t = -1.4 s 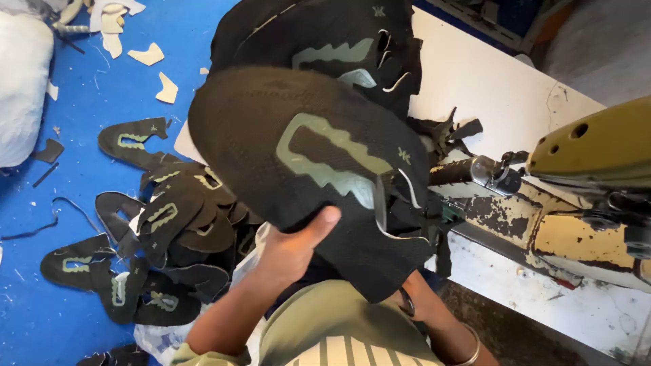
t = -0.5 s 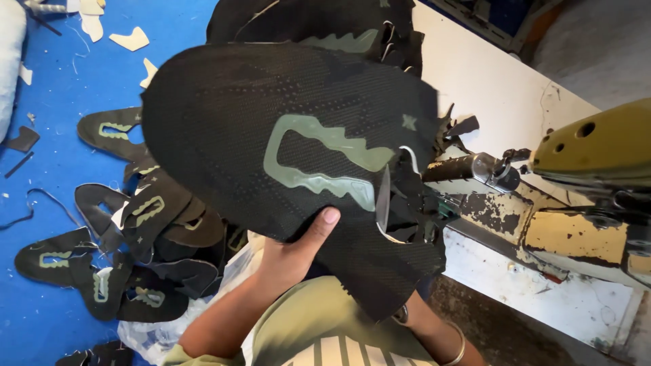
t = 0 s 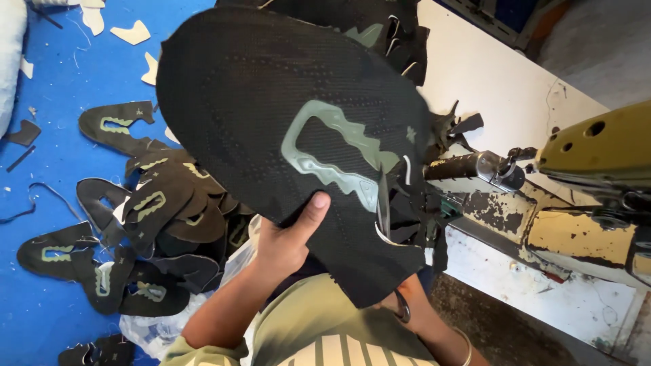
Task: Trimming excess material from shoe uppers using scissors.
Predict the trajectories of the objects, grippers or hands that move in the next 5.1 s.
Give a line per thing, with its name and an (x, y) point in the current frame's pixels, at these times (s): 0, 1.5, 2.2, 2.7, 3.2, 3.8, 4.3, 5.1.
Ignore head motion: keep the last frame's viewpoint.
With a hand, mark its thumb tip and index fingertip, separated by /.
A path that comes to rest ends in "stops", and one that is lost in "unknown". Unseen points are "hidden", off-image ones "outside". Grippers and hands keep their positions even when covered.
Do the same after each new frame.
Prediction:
metal scissors: (387, 236) (390, 251) (388, 254) (386, 245) (387, 250) (385, 254) (392, 253) (390, 257)
black shoe upper with green trim: (310, 147) (347, 163) (348, 161) (346, 157) (356, 165) (366, 185) (360, 183) (360, 189)
left hand: (322, 198)/(324, 181) (331, 201)/(336, 185) (330, 199)/(332, 182) (320, 192)/(326, 175) (331, 205)/(330, 186) (340, 217)/(344, 178) (337, 214)/(337, 188) (341, 213)/(339, 179)
right hand: (380, 295)/(379, 259) (388, 300)/(375, 286) (387, 305)/(373, 281) (377, 294)/(391, 294) (375, 295)/(384, 292) (380, 301)/(381, 289) (377, 288)/(380, 287) (374, 288)/(367, 279)

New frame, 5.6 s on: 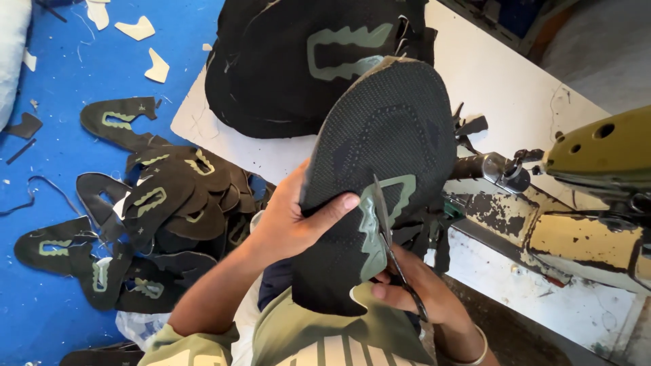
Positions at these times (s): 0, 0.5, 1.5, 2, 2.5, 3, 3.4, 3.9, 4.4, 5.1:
metal scissors: (389, 247) (388, 250) (393, 240) (394, 233) (391, 232) (403, 218) (408, 240) (392, 230) (387, 228) (394, 216)
black shoe upper with green trim: (371, 183) (370, 188) (371, 187) (366, 182) (371, 187) (380, 183) (383, 199) (372, 205) (379, 217) (381, 215)
left hand: (353, 202)/(353, 160) (350, 205)/(350, 163) (352, 209)/(350, 180) (342, 199)/(340, 151) (347, 203)/(339, 161) (364, 203)/(358, 161) (356, 208)/(365, 156) (343, 216)/(353, 159) (355, 216)/(356, 190) (333, 223)/(330, 150)
right hand: (376, 290)/(373, 268) (383, 298)/(375, 268) (376, 283)/(360, 248) (383, 279)/(360, 257) (383, 281)/(366, 259) (411, 279)/(381, 234) (410, 285)/(381, 222) (402, 270)/(389, 235) (394, 270)/(375, 233) (374, 285)/(367, 259)

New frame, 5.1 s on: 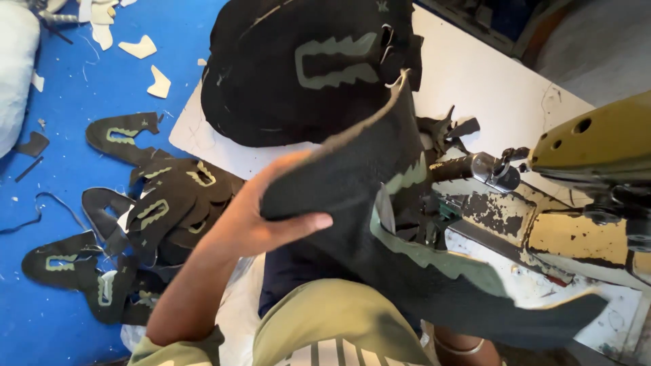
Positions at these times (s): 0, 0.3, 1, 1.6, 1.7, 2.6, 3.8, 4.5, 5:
metal scissors: (387, 216) (388, 208) (378, 224) (377, 221) (378, 224) (379, 198) (384, 209) (392, 234) (397, 204)
black shoe upper with green trim: (366, 213) (366, 214) (375, 205) (374, 200) (377, 200) (349, 186) (347, 202) (348, 207) (356, 210)
left hand: (320, 223)/(313, 153) (323, 234)/(321, 183) (338, 225)/(341, 188) (335, 217)/(331, 186) (340, 219)/(336, 191) (338, 212)/(339, 179) (348, 218)/(347, 201) (339, 208)/(338, 191) (346, 207)/(348, 191)
right hand: (370, 286)/(363, 260) (370, 289)/(365, 268) (393, 284)/(390, 271) (423, 300)/(422, 288) (425, 301)/(424, 288) (422, 311)/(424, 294) (347, 276)/(363, 257) (377, 282)/(381, 275) (386, 307)/(388, 299)

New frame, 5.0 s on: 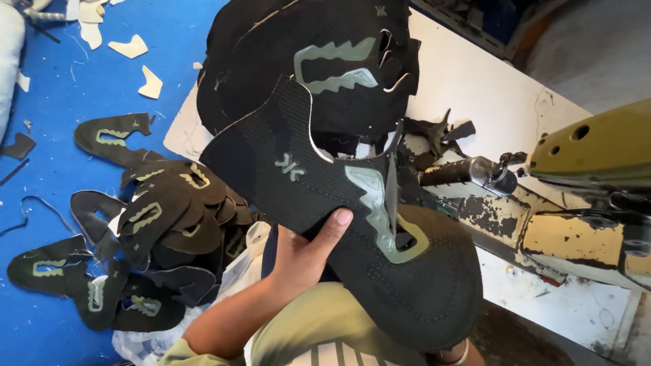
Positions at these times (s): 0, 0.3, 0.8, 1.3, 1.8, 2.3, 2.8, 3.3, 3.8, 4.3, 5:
metal scissors: (393, 208) (402, 209) (381, 215) (389, 215) (386, 218) (376, 209) (331, 258) (371, 237) (424, 241) (462, 198) (425, 219)
black shoe upper with green trim: (356, 219) (363, 227) (353, 212) (350, 217) (345, 221) (342, 221) (94, 272) (165, 224) stops
black shoe upper with green trim: (310, 63) (310, 63) (310, 63) (310, 63) (310, 63) (310, 63) (310, 63) (310, 63) (363, 117) (349, 228) (305, 150)
left hand: (346, 215)/(347, 198) (349, 220)/(355, 204) (320, 195)/(326, 180) (330, 197)/(325, 180) (323, 192)/(323, 172) (321, 196)/(321, 174) (62, 257)/(32, 243) (254, 115)/(179, 71) (305, 142)/(253, 94) (300, 195)/(298, 151) (295, 175)/(285, 145)
right hand: (381, 311)/(383, 304) (382, 320)/(383, 312) (388, 298)/(388, 293) (386, 246)/(383, 245) (374, 246)/(370, 246) (366, 273)/(360, 274) (340, 297)/(361, 294) (366, 268)/(373, 278) (393, 263)/(397, 262) (389, 230)/(419, 216) (452, 243)/(401, 261)

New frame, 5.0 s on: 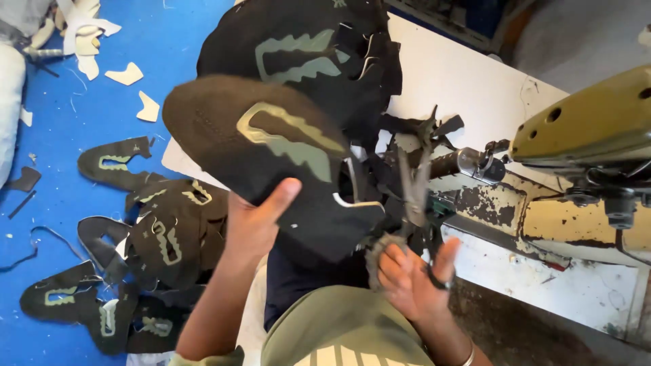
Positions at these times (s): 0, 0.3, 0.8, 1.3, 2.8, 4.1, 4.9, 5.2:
metal scissors: (417, 216) (390, 219) (370, 226) (393, 271) (387, 247) (386, 255) (381, 243) (385, 234)
black shoe upper with green trim: (280, 158) (284, 132) (258, 120) (292, 143) (315, 169) (307, 155) (300, 168) (309, 174)
left hand: (284, 183)/(272, 155) (277, 166)/(273, 139) (264, 163)/(249, 134) (303, 190)/(291, 159) (270, 179)/(280, 161) (328, 208)/(325, 187) (337, 226)/(335, 215) (342, 231)/(341, 218)
right hand: (446, 237)/(397, 259) (389, 271)/(389, 281) (383, 265)/(373, 279) (381, 290)/(377, 282) (385, 290)/(389, 287) (379, 300)/(368, 276) (377, 298)/(365, 259) (375, 279)/(358, 248)

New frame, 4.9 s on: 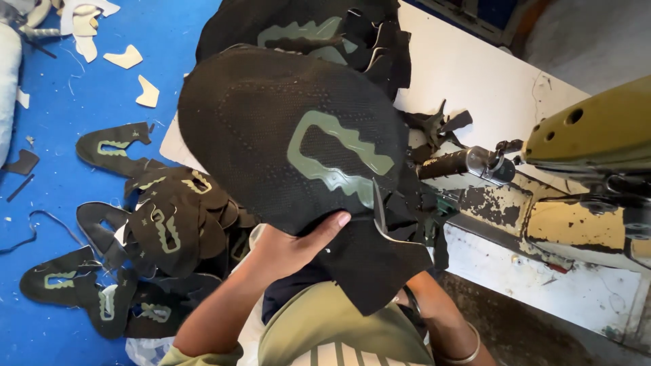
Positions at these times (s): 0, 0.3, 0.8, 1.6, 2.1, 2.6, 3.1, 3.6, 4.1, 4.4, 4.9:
metal scissors: (387, 239) (392, 230) (394, 230) (394, 245) (388, 254) (385, 253) (388, 251) (386, 252) (386, 260) stops
black shoe upper with green trim: (310, 163) (320, 169) (329, 165) (336, 179) (340, 173) (339, 169) (346, 165) (345, 158) (354, 162) (354, 166) (361, 185)
left hand: (344, 222)/(342, 210) (349, 226)/(348, 213) (339, 220)/(342, 192) (342, 221)/(343, 202) (329, 214)/(334, 185) (329, 207)/(332, 179) (332, 208)/(337, 183) (325, 194)/(323, 166) (333, 206)/(331, 180) (330, 206)/(331, 173) (341, 224)/(344, 182)
right hand: (381, 294)/(370, 254) (380, 275)/(363, 243) (381, 294)/(373, 261) (365, 264)/(347, 247) (378, 302)/(374, 287) (385, 302)/(366, 276) (381, 295)/(377, 287) (375, 299)/(392, 299) (384, 307)/(372, 285) (372, 303)/(379, 301) (382, 309)/(381, 290)

